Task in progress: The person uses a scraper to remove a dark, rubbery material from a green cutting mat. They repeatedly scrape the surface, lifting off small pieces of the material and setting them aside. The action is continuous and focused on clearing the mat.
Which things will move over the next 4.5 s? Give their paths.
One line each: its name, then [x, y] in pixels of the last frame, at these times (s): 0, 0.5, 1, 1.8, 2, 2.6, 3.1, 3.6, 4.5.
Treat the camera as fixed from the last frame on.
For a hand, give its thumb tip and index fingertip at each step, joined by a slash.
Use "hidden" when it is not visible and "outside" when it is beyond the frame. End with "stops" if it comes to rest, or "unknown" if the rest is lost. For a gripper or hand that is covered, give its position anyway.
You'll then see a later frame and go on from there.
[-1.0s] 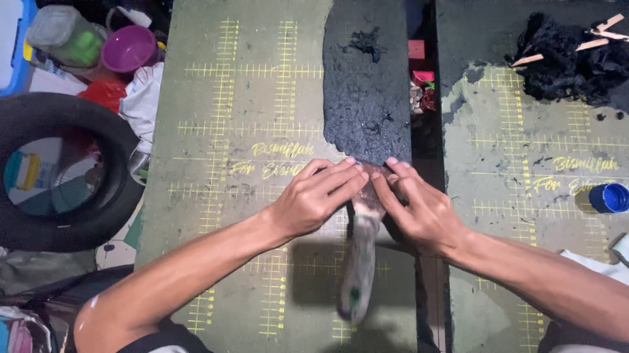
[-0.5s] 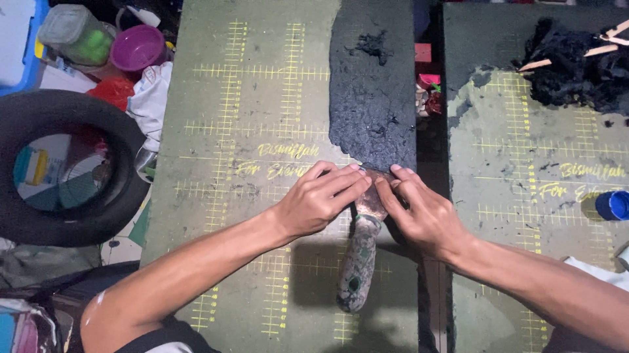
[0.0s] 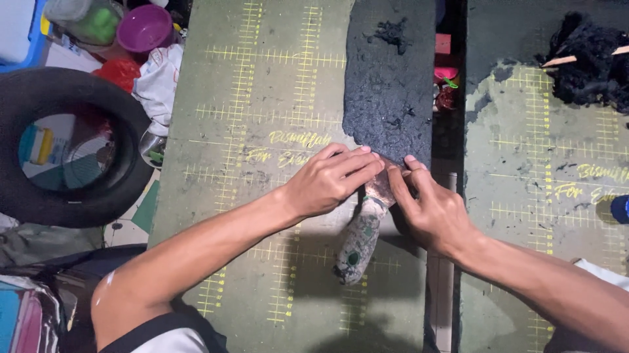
metal scraper with worn handle: [369, 218] [417, 232] [510, 235] [423, 279] [422, 279] [402, 267] stops
left hand: [371, 173]/[380, 167] [377, 178]/[385, 169] [391, 184]/[414, 154] [408, 219]/[405, 216] [408, 217]/[406, 214] [410, 205]/[413, 199] [409, 206]/[412, 202] [410, 200]/[413, 197] [416, 206]/[417, 197]
right hand: [407, 182]/[393, 171] [433, 174]/[414, 164] [480, 195]/[446, 171] [434, 247]/[420, 231] [434, 247]/[423, 230] [427, 240]/[421, 214] [427, 238]/[421, 213] [428, 233]/[422, 210] [427, 236]/[424, 216]

